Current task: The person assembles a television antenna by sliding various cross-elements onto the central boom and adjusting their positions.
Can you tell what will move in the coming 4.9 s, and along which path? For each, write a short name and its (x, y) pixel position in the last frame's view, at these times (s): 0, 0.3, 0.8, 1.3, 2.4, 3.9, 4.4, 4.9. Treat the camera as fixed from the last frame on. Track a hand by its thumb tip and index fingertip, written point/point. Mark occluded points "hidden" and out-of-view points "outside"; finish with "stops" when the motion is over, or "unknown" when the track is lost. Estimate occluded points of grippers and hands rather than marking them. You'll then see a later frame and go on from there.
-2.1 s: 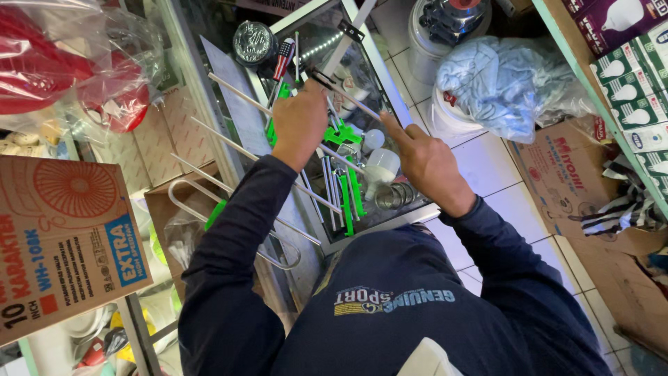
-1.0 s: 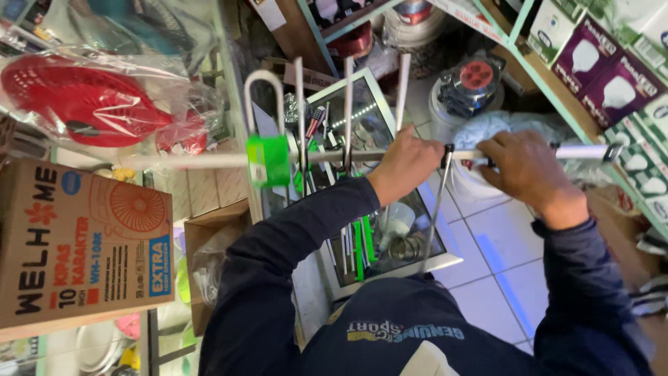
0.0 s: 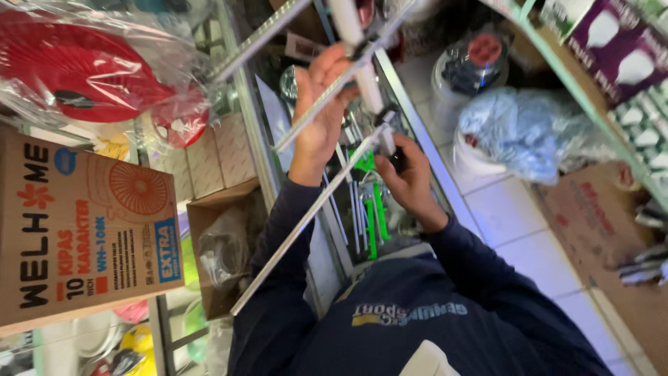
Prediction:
TV antenna with green box: (357, 57) (317, 89) (294, 85) (270, 77) (268, 100) (264, 157) (259, 158) (257, 159)
aluminium cross-element rod: (308, 219) (305, 225) (320, 229) (338, 217) (363, 150) (366, 161) stops
left hand: (295, 73)/(342, 50) (288, 82)/(345, 94) (281, 95)/(328, 106) (262, 94)/(313, 99) (289, 77)/(309, 91) (284, 121)/(303, 127) (279, 120)/(299, 127) (276, 122)/(297, 131)
right hand: (378, 159)/(383, 140) (351, 169)/(358, 146) (350, 221)/(346, 179) (335, 223)/(324, 187) (376, 187)/(376, 152) (398, 204)/(401, 194) (405, 194)/(395, 195) (404, 208)/(395, 184)

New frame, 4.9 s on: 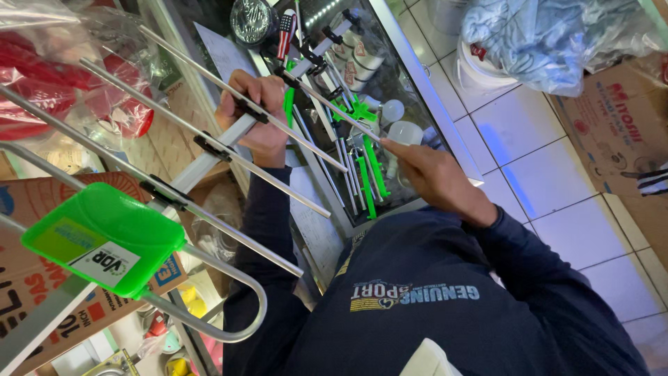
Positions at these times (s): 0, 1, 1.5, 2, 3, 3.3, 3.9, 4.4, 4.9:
TV antenna with green box: (215, 146) (211, 147) (211, 148) (211, 153) (225, 178) (230, 176) (302, 139) (318, 140) (314, 137)
aluminium cross-element rod: (340, 113) (341, 116) (349, 120) (351, 121) (349, 98) (355, 86) (416, 142) (410, 152) (403, 152)
left hand: (223, 96)/(254, 99) (216, 92)/(251, 99) (218, 91)/(253, 99) (216, 95)/(253, 103) (172, 103)/(256, 103) (177, 86)/(256, 101) (299, 88)/(329, 95) (336, 135)/(349, 134) (434, 219)/(426, 217)
right hand: (399, 163)/(384, 138) (399, 165)/(385, 141) (405, 153)/(389, 146) (402, 164)/(390, 141) (385, 169)/(381, 157) (393, 144)/(383, 130) (398, 72)/(384, 79) (380, 90)/(379, 100) (369, 94)/(374, 104)

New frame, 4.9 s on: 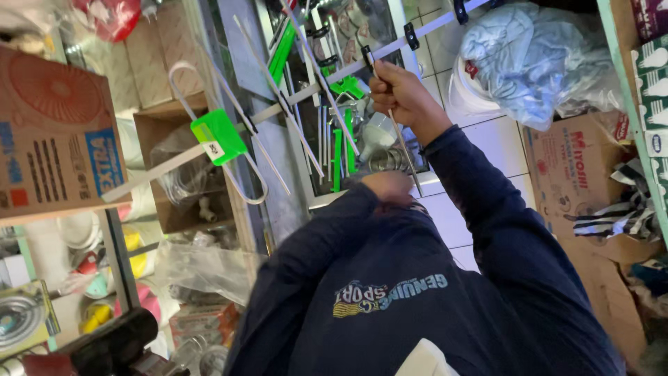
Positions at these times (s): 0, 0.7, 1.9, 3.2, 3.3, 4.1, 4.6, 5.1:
TV antenna with green box: (313, 90) (308, 96) (308, 93) (301, 86) (301, 85) (303, 82) (297, 83) (294, 83)
aluminium cross-element rod: (397, 131) (395, 145) (395, 97) (396, 95) (396, 91) (398, 89) (388, 88) (385, 85)
left hand: (405, 204)/(397, 202) (366, 76)/(354, 72) (363, 68)/(359, 63) (353, 51)/(345, 54) (352, 51)/(345, 53) (346, 52)/(344, 41) (340, 49)/(339, 15) (347, 45)/(340, 17)
right hand: (380, 61)/(382, 74) (383, 80)/(379, 92) (410, 145)/(410, 116) (422, 157)/(414, 153) (424, 156)/(421, 149) (435, 151)/(421, 157) (414, 151)/(421, 142) (410, 144)/(416, 140)

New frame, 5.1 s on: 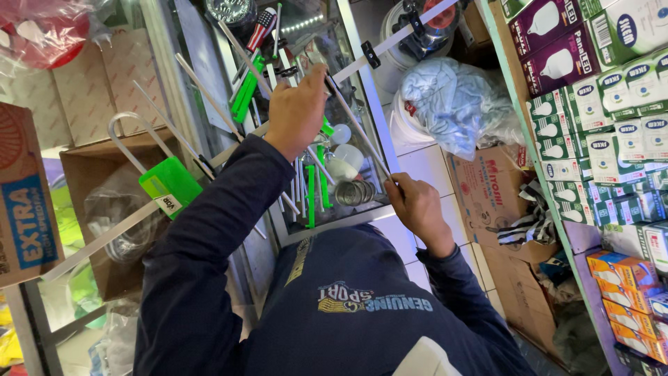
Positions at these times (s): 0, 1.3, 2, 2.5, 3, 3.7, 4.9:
TV antenna with green box: (269, 125) (264, 129) (265, 132) (264, 130) (260, 131) (258, 129) (351, 36)
aluminium cross-element rod: (361, 132) (359, 133) (360, 137) (357, 130) (350, 130) (344, 126) (545, 115)
left hand: (324, 94)/(320, 68) (325, 96)/(311, 96) (324, 100)/(312, 98) (322, 99)/(311, 100) (320, 100)/(306, 99) (319, 99)/(304, 99) (498, 5)/outside
right hand: (387, 184)/(392, 180) (390, 190)/(391, 171) (393, 188)/(379, 182) (395, 183)/(389, 161) (378, 180)/(369, 172) (365, 173)/(364, 168) (466, 137)/(461, 132)

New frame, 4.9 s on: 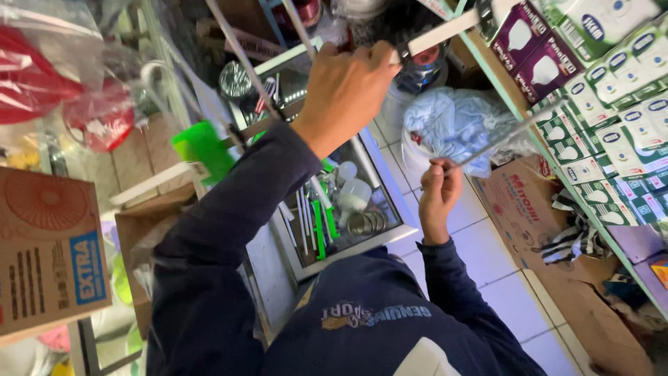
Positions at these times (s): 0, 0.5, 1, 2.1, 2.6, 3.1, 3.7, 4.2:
TV antenna with green box: (292, 110) outside outside (263, 138) (268, 142) (268, 142) (272, 143) (275, 142)
aluminium cross-element rod: (505, 137) (502, 137) (486, 151) (393, 125) (386, 118) (353, 164) (307, 173) (311, 171)
left hand: (400, 67)/(381, 63) outside outside (278, 124)/(277, 130) (257, 139)/(272, 129) (254, 135)/(265, 138) (261, 136)/(271, 137) (265, 135)/(274, 141)
right hand: (438, 167)/(434, 164) (443, 170)/(433, 167) (429, 166)/(415, 159) (356, 169)/(347, 161) (361, 164)/(353, 158) (366, 211)/(361, 193) (345, 226)/(337, 198) (349, 224)/(338, 195)

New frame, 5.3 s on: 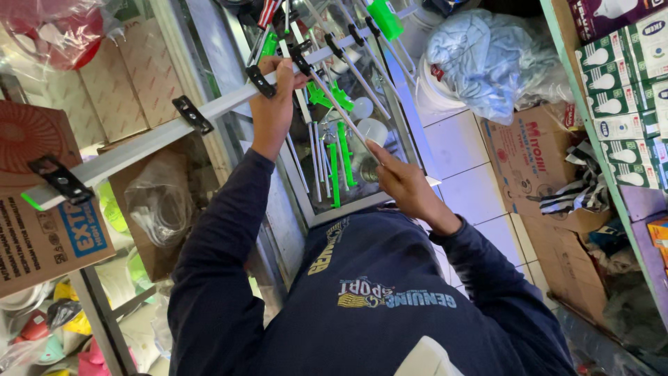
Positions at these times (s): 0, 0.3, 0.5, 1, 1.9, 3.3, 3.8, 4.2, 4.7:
TV antenna with green box: (287, 71) (289, 72) (287, 72) (287, 71) (292, 84) (284, 91) (304, 97) (317, 75) (313, 82)
aluminium cross-element rod: (342, 113) (342, 107) (341, 115) (343, 112) (341, 110) (337, 139) (350, 130) (373, 113) (360, 115)
left hand: (285, 63)/(291, 70) (285, 66)/(291, 72) (282, 66)/(288, 71) (284, 67)/(289, 72) (293, 77)/(297, 67) (284, 84)/(293, 89) (309, 92)/(311, 88) (369, 165)/(360, 148) (325, 87)/(322, 85)
right hand: (379, 171)/(370, 140) (382, 165)/(375, 134) (383, 168)/(368, 143) (380, 164)/(366, 138) (374, 163)/(367, 132) (369, 198)/(363, 206) (372, 177)/(366, 181) (383, 160)/(377, 151) (374, 160)/(370, 156)

